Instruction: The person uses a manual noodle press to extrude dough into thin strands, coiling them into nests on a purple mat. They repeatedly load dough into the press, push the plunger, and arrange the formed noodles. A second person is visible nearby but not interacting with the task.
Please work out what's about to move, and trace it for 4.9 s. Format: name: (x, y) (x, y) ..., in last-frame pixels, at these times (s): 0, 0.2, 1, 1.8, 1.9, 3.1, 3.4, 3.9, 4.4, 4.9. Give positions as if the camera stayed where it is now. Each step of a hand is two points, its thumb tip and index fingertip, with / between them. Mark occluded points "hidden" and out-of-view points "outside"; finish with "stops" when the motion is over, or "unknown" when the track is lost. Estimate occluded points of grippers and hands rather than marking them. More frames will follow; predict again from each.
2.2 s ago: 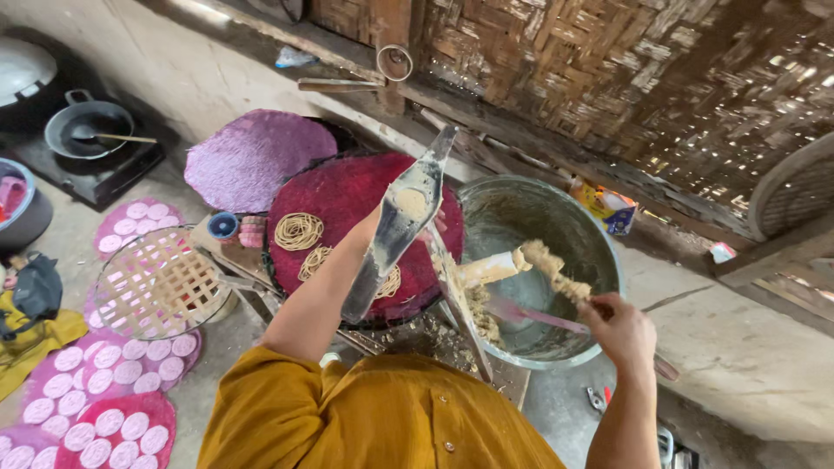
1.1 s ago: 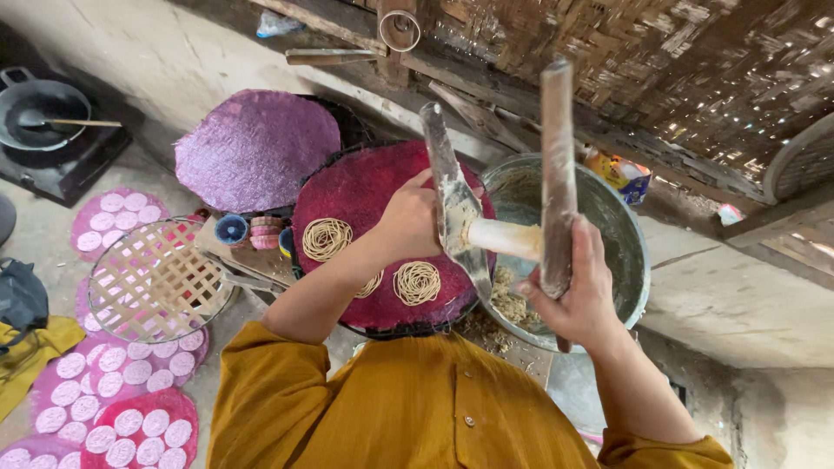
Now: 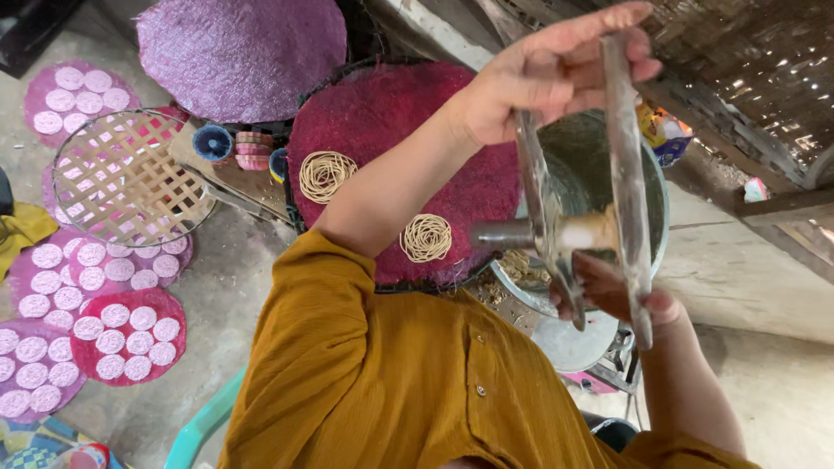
noodle press barrel with dark wooden handles: (542, 232) (522, 204) (523, 211) (522, 210) (528, 203) (459, 165) (427, 166) (469, 176) (394, 134) (388, 139)
wooden press handle with white plunger: (625, 224) (575, 193) (572, 213) (561, 212) (572, 205) (499, 161) (464, 164) (501, 159) (424, 114) (423, 123)
left hand: (559, 97)/(621, 24) outside/(545, 28) (471, 25)/(496, 70) (498, 27)/(538, 62) (495, 6)/(559, 35) outside outside outside outside outside
right hand: (664, 304)/(550, 263) (612, 260)/(551, 232) (591, 297)/(570, 272) (579, 288)/(558, 268) (595, 285)/(562, 263) (538, 233)/(533, 222) (506, 240)/(498, 224) (557, 231)/(527, 226) (477, 153)/(470, 188) (489, 167)/(488, 162)

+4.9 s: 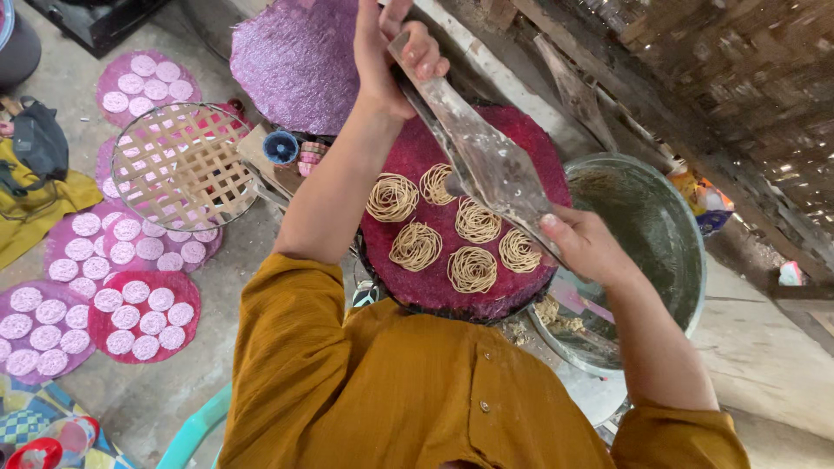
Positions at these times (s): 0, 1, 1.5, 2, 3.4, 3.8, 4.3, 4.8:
noodle press barrel with dark wooden handles: (456, 176) (525, 172) (558, 169) (623, 311) (569, 257) (572, 256) (570, 263) (565, 269)
wooden press handle with white plunger: (493, 167) (504, 164) (589, 165) (739, 352) (649, 327) (651, 314) (642, 318) (636, 326)
wooden dough stick: (605, 347) (605, 347) (605, 347) (605, 347) (595, 367) (600, 376) (583, 367) (588, 362)
left hand: outside outside (542, 180)/(541, 151) (591, 298)/(598, 285) (603, 290)/(619, 253) (603, 291)/(621, 255) (600, 278)/(609, 259) (592, 295)/(606, 267)
right hand: (545, 216)/(540, 210) (534, 216)/(534, 195) (604, 206)/(565, 228) (673, 343)/(712, 336) (581, 353)/(585, 352) (581, 360)/(588, 362) (571, 347)/(574, 345) (565, 345)/(569, 341)

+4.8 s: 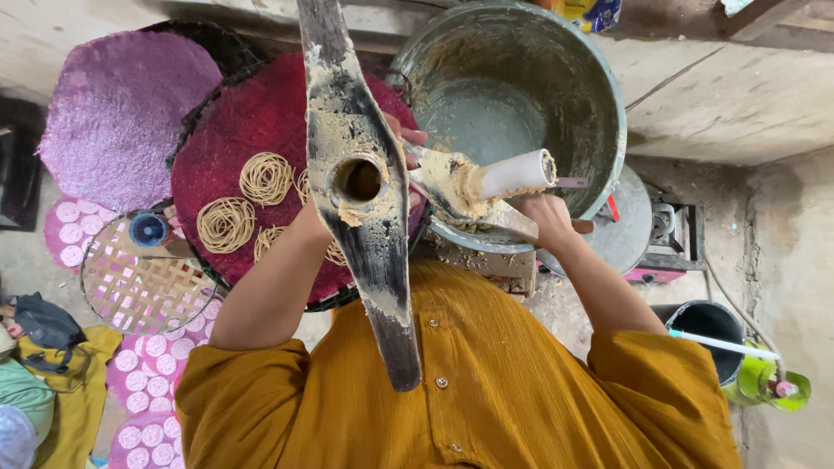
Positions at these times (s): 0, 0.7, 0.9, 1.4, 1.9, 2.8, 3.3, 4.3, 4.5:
noodle press barrel with dark wooden handles: (358, 180) (353, 184) (443, 182) (461, 152) (457, 125) (454, 136) (451, 115) (441, 130) (356, 103)
wooden press handle with white plunger: (469, 186) (411, 232) (478, 233) (486, 211) (493, 193) (489, 210) (489, 194) (467, 212) (419, 193)
wooden dough stick: (541, 221) (630, 200) (611, 191) (568, 232) (646, 161) (562, 196) (550, 186) (539, 201) (580, 182)
left hand: (405, 186)/(402, 148) (383, 224)/(380, 180) (443, 205)/(445, 166) (460, 170)/(449, 147) (447, 147)/(442, 130) (453, 154)/(449, 129) (459, 126)/(454, 100) (439, 121)/(433, 107) (380, 111)/(390, 97)
right hand: (510, 220)/(515, 212) (644, 222)/(626, 212) (638, 208)/(609, 199) (503, 200)/(499, 186) (632, 179)/(650, 132) (516, 179)/(526, 180) (539, 182)/(547, 166) (526, 203)/(539, 186) (572, 178)/(595, 163)

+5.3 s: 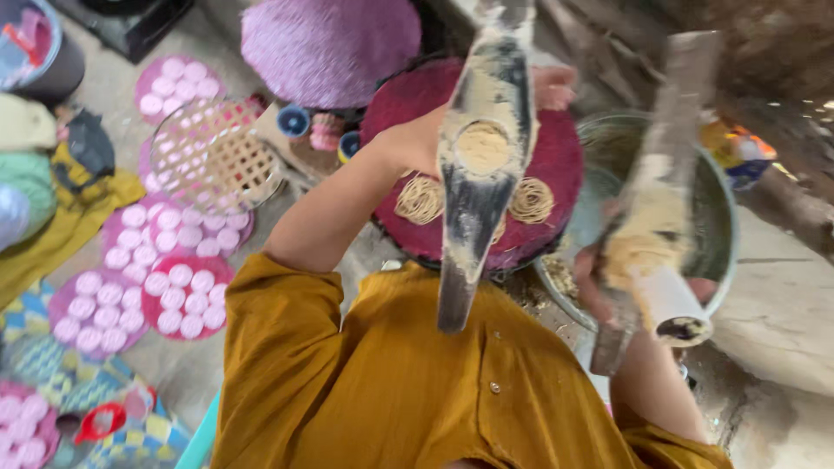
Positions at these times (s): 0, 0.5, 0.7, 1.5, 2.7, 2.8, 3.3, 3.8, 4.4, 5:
noodle press barrel with dark wooden handles: (483, 147) (521, 146) (528, 139) (598, 158) (612, 114) (604, 122) (592, 121) (602, 143) (542, 96) (537, 96)
wooden press handle with white plunger: (652, 241) (653, 159) (627, 147) (708, 166) (667, 104) (656, 111) (640, 116) (647, 142) (579, 74) (572, 80)
left hand: (496, 187)/(554, 100) (502, 153)/(521, 117) (515, 143)/(527, 118) (607, 24)/outside outside outside outside outside outside outside
right hand: (721, 294)/(613, 220) (616, 189)/(727, 110) (576, 195)/(682, 118) (733, 226)/(620, 180) (702, 184)/(655, 177) (691, 198)/(647, 186) (668, 208)/(633, 187) (676, 216)/(642, 203) (621, 127)/(578, 152) (621, 149)/(595, 148)

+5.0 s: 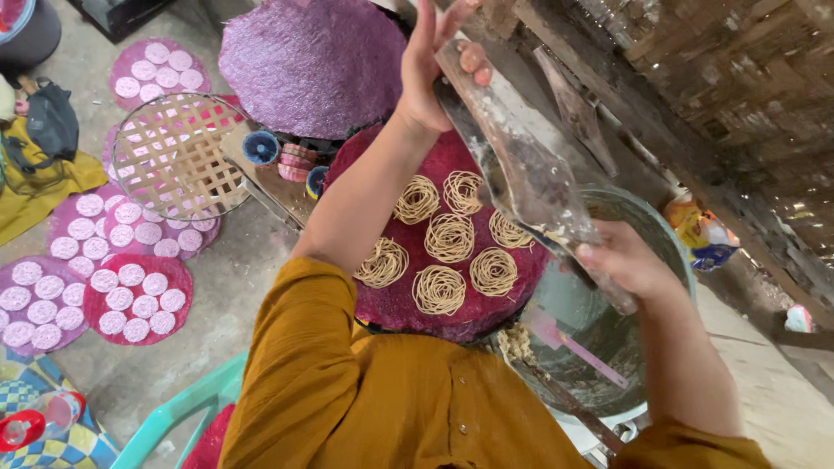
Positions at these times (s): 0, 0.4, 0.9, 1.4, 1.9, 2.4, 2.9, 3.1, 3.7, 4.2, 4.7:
noodle press barrel with dark wooden handles: (499, 185) (472, 180) (509, 186) (535, 150) (521, 138) hidden hidden hidden (470, 115) hidden hidden
wooden press handle with white plunger: (537, 176) (513, 175) (547, 175) (571, 137) (557, 129) (549, 126) (552, 157) (563, 144) (495, 99) (475, 82) (467, 84)
left hand: outside outside/(428, 4) outside outside outside outside outside outside outside outside outside
right hand: (581, 250)/(558, 237) (548, 245)/(536, 229) (592, 255)/(560, 240) (594, 178)/(567, 202) (593, 193)/(585, 206) (578, 193)/(577, 193) (575, 212)/(575, 208) (577, 197)/(573, 193) (523, 130)/(504, 158) (527, 135)/(526, 145) (518, 142)/(518, 139)

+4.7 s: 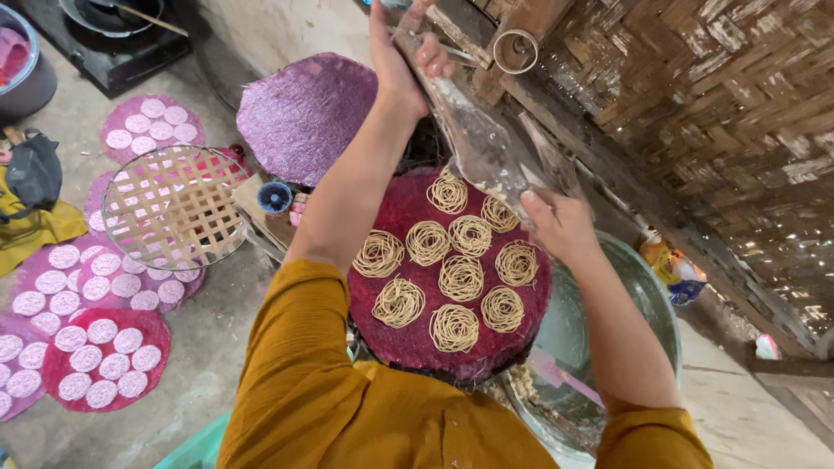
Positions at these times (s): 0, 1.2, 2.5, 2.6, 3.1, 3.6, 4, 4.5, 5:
noodle press barrel with dark wooden handles: hidden (591, 235) (572, 340) (542, 308) (240, 288) (181, 311) (195, 302) (184, 309) (184, 314)
wooden press handle with white plunger: (485, 150) (618, 234) (701, 361) (708, 372) (397, 244) (341, 246) (353, 245) (347, 249) (352, 262)
left hand: outside (543, 259)/(586, 203) (573, 356)/(596, 322) (573, 347)/(594, 310) (276, 278)/(263, 247) (215, 300)/(192, 272) (224, 290)/(209, 273) (219, 299)/(202, 276) (219, 305)/(203, 285)
right hand: (527, 198)/(523, 195) (625, 302)/(589, 301) unknown

